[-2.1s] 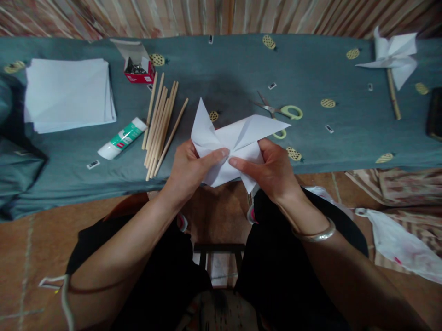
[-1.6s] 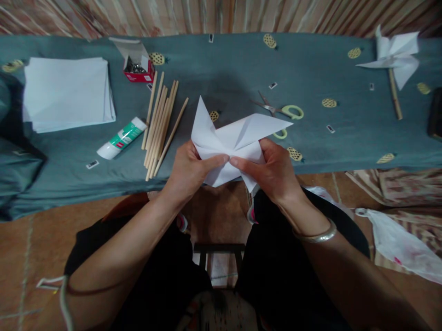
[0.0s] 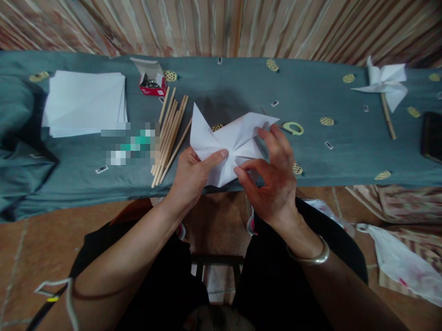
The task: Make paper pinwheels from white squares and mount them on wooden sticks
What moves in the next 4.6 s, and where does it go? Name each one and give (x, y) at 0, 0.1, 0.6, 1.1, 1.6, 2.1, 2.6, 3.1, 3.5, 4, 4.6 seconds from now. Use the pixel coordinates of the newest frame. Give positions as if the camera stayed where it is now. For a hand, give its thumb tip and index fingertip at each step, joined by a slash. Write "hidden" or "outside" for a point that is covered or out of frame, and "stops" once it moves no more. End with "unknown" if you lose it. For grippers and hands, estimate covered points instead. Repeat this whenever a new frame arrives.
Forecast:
white paper pinwheel: (231, 153) (232, 153) (233, 152) (234, 153) (235, 154) (235, 153) (231, 150) (221, 144) (225, 147) (228, 156) (233, 170)
left hand: (230, 152)/(229, 142) (230, 151)/(228, 140) (232, 154)/(229, 148) (233, 156)/(230, 147) (236, 157)/(230, 146) (237, 157)/(231, 147) (232, 152)/(226, 139) (225, 148)/(218, 130) (228, 150)/(218, 127) (229, 159)/(225, 145) (233, 175)/(232, 164)
right hand: (240, 170)/(239, 169) (240, 170)/(240, 169) (243, 167)/(246, 169) (243, 166)/(246, 170) (243, 165)/(246, 170) (244, 166)/(244, 169) (242, 169)/(244, 167) (267, 178)/(261, 161) (250, 183)/(247, 164) (237, 186)/(235, 177) (233, 198)/(230, 195)

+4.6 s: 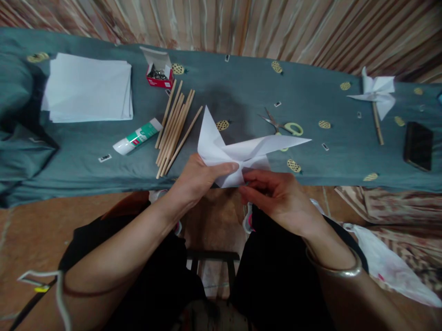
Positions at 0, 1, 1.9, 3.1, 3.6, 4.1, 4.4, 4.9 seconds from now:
white paper pinwheel: (240, 163) (236, 167) (237, 166) (226, 154) (197, 132) (4, 63) outside outside
left hand: (240, 168)/(238, 157) (239, 170)/(235, 167) (239, 169)/(238, 161) (230, 158)/(229, 152) (197, 132)/(199, 124) (9, 67)/outside outside outside
right hand: (238, 190)/(235, 187) (233, 191)/(237, 198) (238, 179)/(242, 197) (233, 189)/(228, 181) (291, 129)/(290, 127) (155, 83)/(151, 91) (163, 74)/(165, 84) (153, 74)/(160, 83)

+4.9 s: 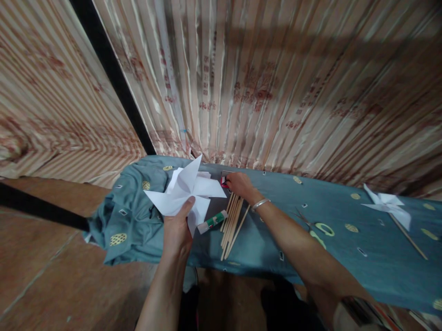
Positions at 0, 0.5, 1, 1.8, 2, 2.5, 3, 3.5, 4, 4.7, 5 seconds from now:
white paper pinwheel: (191, 194) (194, 194) (199, 194) (256, 208) (261, 208) (263, 209) (259, 206) (260, 207) (263, 207) (272, 213) (284, 221)
small metal thumbtack: hidden hidden (236, 182) (281, 228) (279, 226) (277, 224) (274, 222) (279, 218) (281, 219) (307, 216) (289, 230)
left hand: (193, 197)/(183, 187) (197, 198)/(187, 186) (202, 197)/(191, 186) (263, 211)/(250, 201) (268, 211)/(255, 200) (267, 212)/(258, 203) (263, 208)/(252, 200) (264, 208)/(253, 199) (266, 209)/(256, 201) (274, 215)/(265, 209) (286, 221)/(278, 215)
right hand: (228, 181)/(228, 183) (227, 180)/(226, 181) (238, 183)/(235, 184) (289, 227)/(281, 223) (282, 228)/(278, 226) (293, 221)/(287, 219) (278, 222)/(276, 223) (281, 219)/(279, 220) (285, 221)/(280, 218) (309, 220)/(306, 219) (293, 233)/(291, 233)

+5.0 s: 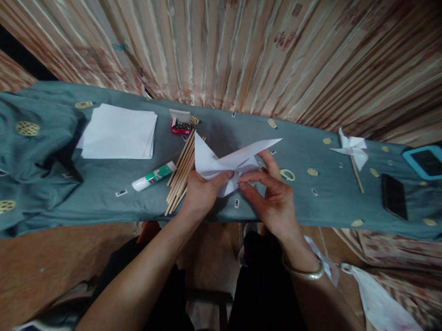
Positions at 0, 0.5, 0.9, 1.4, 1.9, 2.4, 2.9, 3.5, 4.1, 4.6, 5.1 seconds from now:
white paper pinwheel: (233, 171) (236, 174) (236, 174) (235, 177) (236, 178) (236, 180) (236, 181) (235, 178) (241, 190) (239, 191) (237, 193)
small metal thumbtack: (238, 181) (239, 177) (240, 179) (240, 181) (241, 182) (241, 182) (238, 183) (235, 179) (240, 192) (239, 193) hidden
left hand: (235, 171)/(228, 165) (238, 176)/(233, 171) (239, 179)/(235, 175) (239, 180)/(236, 177) (241, 182)/(236, 178) (242, 184)/(236, 176) (241, 183)/(234, 172) (238, 178)/(229, 163) (246, 191)/(238, 178) (244, 192)/(238, 184) (238, 194)/(232, 188)
right hand: (242, 184)/(239, 184) (244, 180)/(240, 180) (243, 182)/(242, 182) (243, 185)/(241, 184) (243, 185)/(242, 184) (243, 185)/(241, 185) (241, 184)/(239, 184) (244, 182)/(255, 165) (245, 194)/(245, 189) (241, 194)/(242, 191) (242, 196)/(243, 191)

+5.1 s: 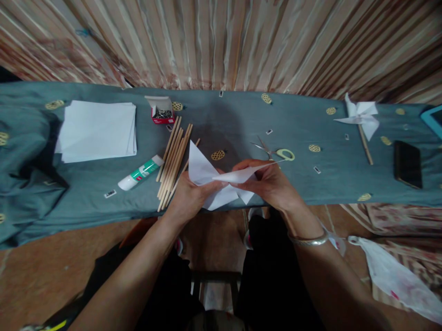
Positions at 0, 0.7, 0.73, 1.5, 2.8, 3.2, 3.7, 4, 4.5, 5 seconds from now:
left hand: (227, 182)/(221, 177) (227, 184)/(224, 176) (227, 184)/(224, 176) (230, 182)/(222, 179) (228, 180)/(221, 178) (225, 178)/(219, 172) (227, 180)/(221, 173) (226, 183)/(224, 176) (228, 184)/(226, 177) (187, 158)/(192, 152)

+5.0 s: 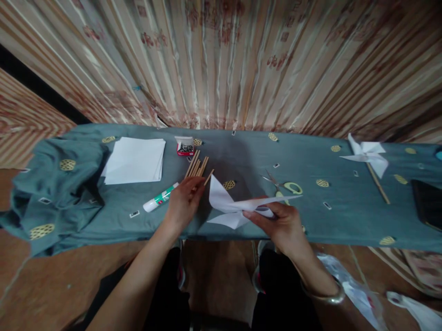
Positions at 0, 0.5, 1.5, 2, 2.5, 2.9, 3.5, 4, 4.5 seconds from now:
white paper pinwheel: (241, 209) (242, 232) (264, 268) (255, 251) (252, 248) (255, 246) (258, 257) stops
wooden stick: (200, 191) (205, 196) (258, 245) (265, 236) (264, 235) (272, 242) (264, 242) stops
left hand: (204, 187)/(209, 181) (207, 184)/(212, 178) (245, 232)/(249, 225) (239, 233)/(242, 232) (246, 240)/(244, 229) (249, 241)/(240, 240) (243, 245)/(245, 243) (243, 248)/(248, 240) (242, 246)/(245, 243)
right hand: (245, 212)/(243, 211) (244, 233)/(237, 235) (282, 263)/(274, 254) (274, 251)/(271, 244) (272, 248)/(268, 239) (290, 248)/(272, 244) (276, 258)/(268, 247) (272, 258)/(266, 246) (275, 263)/(267, 246)

